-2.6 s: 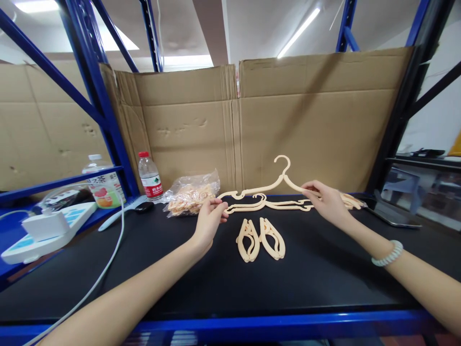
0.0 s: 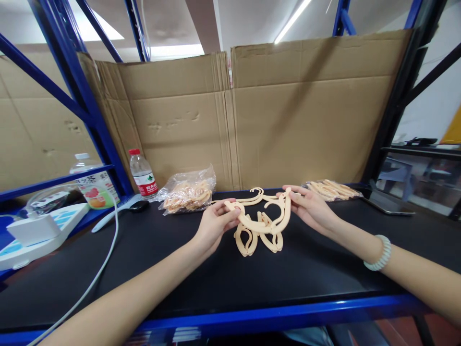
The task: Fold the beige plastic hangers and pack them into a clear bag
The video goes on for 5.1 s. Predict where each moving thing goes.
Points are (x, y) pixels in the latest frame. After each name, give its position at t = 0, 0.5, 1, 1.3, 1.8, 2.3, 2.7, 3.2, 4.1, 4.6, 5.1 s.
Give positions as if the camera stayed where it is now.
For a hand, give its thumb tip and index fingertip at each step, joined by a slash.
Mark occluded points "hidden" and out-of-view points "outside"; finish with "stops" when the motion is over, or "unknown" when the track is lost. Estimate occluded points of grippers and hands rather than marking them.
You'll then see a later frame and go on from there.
beige plastic folding hanger: (265, 221) (265, 231) (261, 240) (222, 234) (223, 239) (231, 227) (232, 221) (233, 220) (233, 225) stops
beige plastic folding hanger: (258, 199) (258, 199) (258, 199) (258, 199) (258, 199) (258, 199) (258, 199) (258, 199) (259, 199) (266, 187) (263, 177)
beige plastic folding hanger: (246, 239) (246, 239) (246, 239) (246, 239) (246, 239) (252, 226) stops
beige plastic folding hanger: (272, 237) (272, 237) (272, 237) (272, 237) (269, 233) (272, 223) stops
left hand: (243, 210)/(237, 201) (257, 222)/(251, 210) (253, 210)/(251, 218) (232, 211)/(221, 219) (241, 237)/(238, 213) (274, 264)/(260, 227) (264, 245)/(250, 216) (259, 247)/(246, 220) (223, 203)/(223, 201) (217, 201)/(213, 198) (228, 204)/(221, 196)
right hand: (288, 193)/(283, 188) (272, 222)/(262, 204) (273, 227)/(256, 215) (280, 206)/(268, 209) (273, 228)/(262, 217) (270, 258)/(256, 222) (267, 239)/(256, 213) (284, 198)/(277, 193) (290, 203)/(285, 201) (295, 191)/(294, 195) (294, 187)/(292, 189)

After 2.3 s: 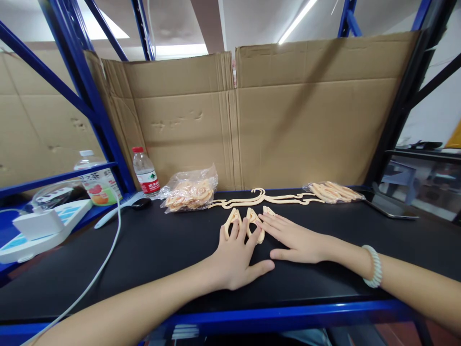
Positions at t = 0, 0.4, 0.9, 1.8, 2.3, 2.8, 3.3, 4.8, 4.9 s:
beige plastic folding hanger: (259, 200) (259, 200) (259, 200) (260, 199) (268, 187) (265, 177) (253, 190) (255, 189) (257, 193)
left hand: (275, 264)/(261, 227) (265, 245)/(251, 216) (260, 247)/(247, 220) (225, 202)/(225, 200) (219, 200)/(214, 197) (230, 203)/(223, 195) (240, 207)/(237, 200) (234, 203)/(225, 195) (232, 201)/(222, 193)
right hand: (270, 258)/(257, 222) (268, 239)/(258, 213) (286, 199)/(279, 194) (291, 204)/(287, 202) (297, 192)/(296, 196) (296, 188)/(294, 190) (290, 198)/(281, 195) (292, 195)/(295, 188) (295, 191)/(297, 184)

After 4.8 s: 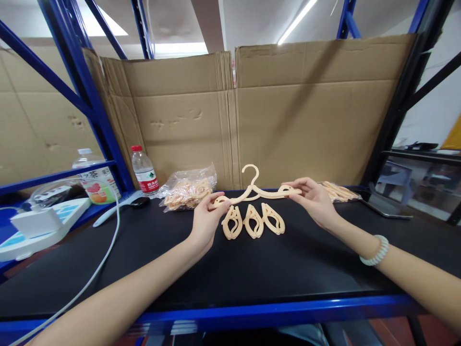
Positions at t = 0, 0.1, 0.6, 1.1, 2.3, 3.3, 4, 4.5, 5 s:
beige plastic folding hanger: (232, 223) (232, 223) (232, 223) (232, 223) (232, 223) (245, 215) stops
beige plastic folding hanger: (253, 188) (255, 192) (264, 223) (265, 230) (212, 229) (225, 218) stops
beige plastic folding hanger: (258, 196) (258, 196) (258, 196) (258, 196) (258, 196) (258, 196) (258, 196) (264, 197) (270, 181)
beige plastic folding hanger: (253, 222) (253, 222) (253, 222) (253, 222) (253, 222) (262, 215) stops
beige plastic folding hanger: (273, 219) (273, 219) (273, 219) (273, 219) (273, 219) (280, 211) (283, 216) stops
left hand: (232, 202)/(224, 194) (231, 200)/(220, 192) (254, 219)/(247, 216) (257, 222)/(252, 214) (220, 216)/(215, 215) (263, 246)/(250, 218) (221, 206)/(224, 201) (223, 208)/(224, 202) (221, 206)/(219, 198)
right hand: (290, 194)/(293, 187) (293, 191)/(295, 183) (274, 218)/(261, 200) (271, 227)/(257, 214) (282, 200)/(273, 198) (274, 248)/(260, 223) (295, 196)/(288, 191) (287, 200)/(285, 202) (293, 188)/(292, 191)

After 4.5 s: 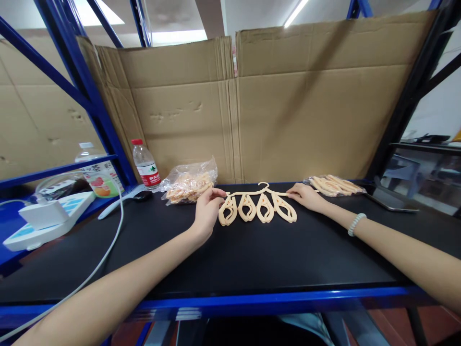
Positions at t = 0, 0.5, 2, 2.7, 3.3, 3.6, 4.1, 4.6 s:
beige plastic folding hanger: (266, 190) (271, 174) (257, 179) (254, 177) (262, 203) (263, 218) (266, 223) (272, 240)
left hand: (224, 201)/(225, 196) (222, 199)/(220, 191) (238, 199)/(235, 193) (234, 196)/(232, 189) (236, 196)/(229, 193) (253, 213)/(247, 208) (258, 218)/(252, 214) (262, 218)/(256, 223)
right hand: (289, 194)/(286, 196) (295, 182)/(294, 185) (302, 180)/(291, 183) (294, 184)/(292, 181) (295, 181)/(295, 182) (274, 211)/(267, 195) (272, 221)/(262, 201) (269, 235)/(257, 225)

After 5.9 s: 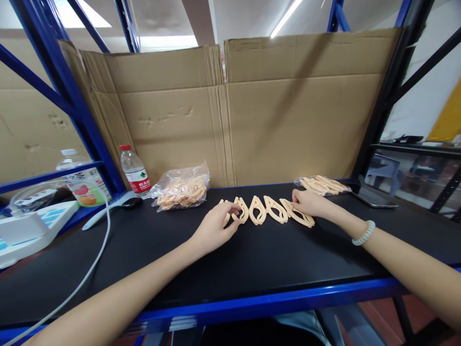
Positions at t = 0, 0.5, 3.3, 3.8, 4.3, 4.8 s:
beige plastic folding hanger: (240, 210) (238, 210) (235, 194) stops
beige plastic folding hanger: (223, 211) (219, 212) (220, 195) stops
beige plastic folding hanger: (298, 213) (294, 208) (281, 193) stops
beige plastic folding hanger: (257, 210) (255, 209) (250, 192) stops
beige plastic folding hanger: (276, 210) (273, 206) (264, 191) stops
left hand: (239, 221)/(242, 211) (250, 238)/(245, 215) (232, 228)/(237, 217) (233, 228)/(239, 218) (231, 224)/(237, 214) (197, 188)/(196, 189)
right hand: (294, 202)/(295, 202) (266, 229)/(259, 211) unknown

